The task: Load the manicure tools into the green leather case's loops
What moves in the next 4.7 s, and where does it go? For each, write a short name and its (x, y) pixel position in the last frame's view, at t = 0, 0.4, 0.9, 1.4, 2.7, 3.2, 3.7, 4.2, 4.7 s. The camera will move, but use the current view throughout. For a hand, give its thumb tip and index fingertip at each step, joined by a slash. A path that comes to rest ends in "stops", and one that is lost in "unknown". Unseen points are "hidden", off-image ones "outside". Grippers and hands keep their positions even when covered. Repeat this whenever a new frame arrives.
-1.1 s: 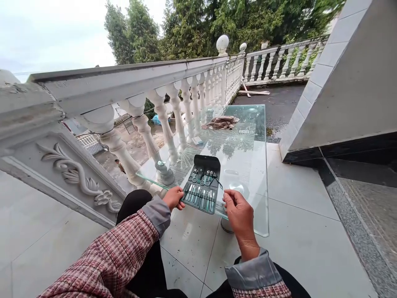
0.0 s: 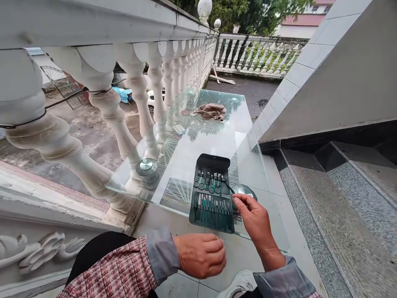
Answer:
thin dark manicure pick: hidden hidden hidden hidden (210, 201) (215, 193) (223, 195) stops
left hand: (219, 268)/(223, 261) (217, 261)/(225, 254) (217, 236)/(219, 233) (226, 230)/(213, 222) (216, 222)/(217, 221) stops
right hand: (235, 198)/(233, 198) (231, 202)/(228, 202) (229, 202)/(225, 203) (233, 198)/(229, 198) (214, 194)/(212, 197) (215, 186)/(214, 187) (242, 181)/(244, 182) (244, 188)/(244, 190) (237, 197)/(234, 200)

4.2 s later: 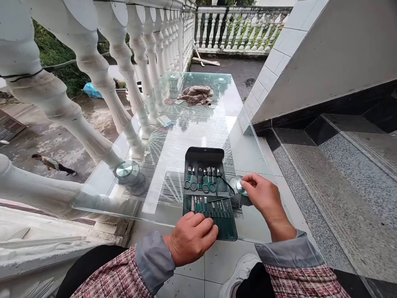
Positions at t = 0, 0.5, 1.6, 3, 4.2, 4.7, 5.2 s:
thin dark manicure pick: (221, 199) (221, 197) (252, 199) hidden hidden hidden hidden
left hand: (212, 232)/(216, 230) (213, 232)/(216, 229) (212, 231)/(216, 229) (215, 247)/(216, 232) (204, 244)/(209, 239) stops
right hand: (242, 182)/(241, 183) (235, 195)/(232, 198) (260, 187)/(265, 199) (219, 190)/(217, 195) (203, 195)/(200, 200) (200, 196)/(200, 202) (204, 193)/(205, 200)

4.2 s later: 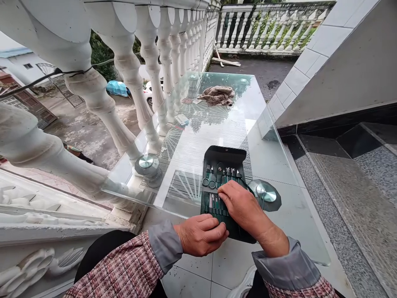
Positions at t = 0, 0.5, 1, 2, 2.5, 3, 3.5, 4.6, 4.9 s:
slim green manicure tool: hidden hidden (220, 202) (218, 201) (218, 202) (219, 199) (240, 180) hidden hidden
right hand: (223, 192)/(219, 197) (219, 193)/(220, 199) (224, 190)/(225, 197) (219, 189)/(223, 196) (218, 191)/(221, 196) (221, 186)/(226, 192) (252, 167)/(250, 173) (223, 194)/(232, 203) (221, 194)/(227, 202)

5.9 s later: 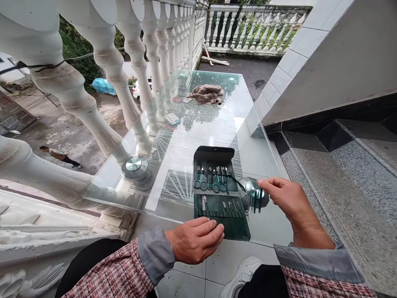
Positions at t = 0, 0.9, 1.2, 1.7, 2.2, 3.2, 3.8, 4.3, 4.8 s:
flat metal nail file: (203, 205) (203, 205) (203, 206) (203, 206) (203, 206) (230, 181) (255, 196) hidden hidden
right hand: (258, 180)/(264, 190) (208, 190)/(208, 198) (202, 191)/(204, 199) (201, 192)/(203, 199) (204, 195)/(204, 200) (236, 166)/(243, 167) (249, 180)/(252, 178) (209, 198)/(205, 192) (208, 190)/(206, 182)

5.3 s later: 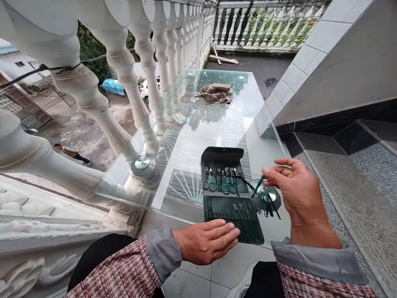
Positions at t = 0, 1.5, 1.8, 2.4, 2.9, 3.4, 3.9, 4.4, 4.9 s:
green-handled manicure tool: hidden (244, 189) (271, 201) hidden hidden hidden hidden hidden hidden
left hand: (224, 253)/(238, 243) (225, 253)/(238, 242) (225, 252)/(237, 241) (232, 256)/(243, 245) (242, 267)/(252, 254) (246, 279)/(257, 269) (245, 253)/(250, 244) (241, 250)/(247, 240) (239, 251)/(245, 243)
right hand: (260, 169)/(272, 164) (250, 174)/(253, 168) (279, 188)/(278, 182) (263, 190)/(262, 189) (250, 199)/(245, 200) (245, 196)/(241, 199) (245, 195)/(239, 200) (242, 195)/(239, 201) (236, 199)/(237, 205)

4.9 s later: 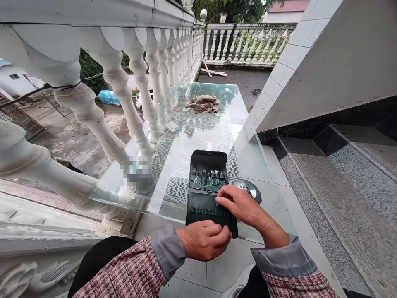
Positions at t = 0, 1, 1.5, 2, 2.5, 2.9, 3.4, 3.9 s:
thin dark manicure pick: (217, 206) (222, 195) (260, 202) hidden hidden hidden hidden hidden
thin metal manicure pick: hidden hidden (225, 209) (225, 209) (224, 208) (224, 207) (252, 191) (254, 201)
right hand: (219, 197)/(221, 203) (227, 181)/(231, 188) (261, 188)/(267, 197) (244, 187)/(246, 192) (223, 200)/(224, 204) (222, 197)/(227, 204) (253, 176)/(254, 181) (250, 189)/(253, 194)

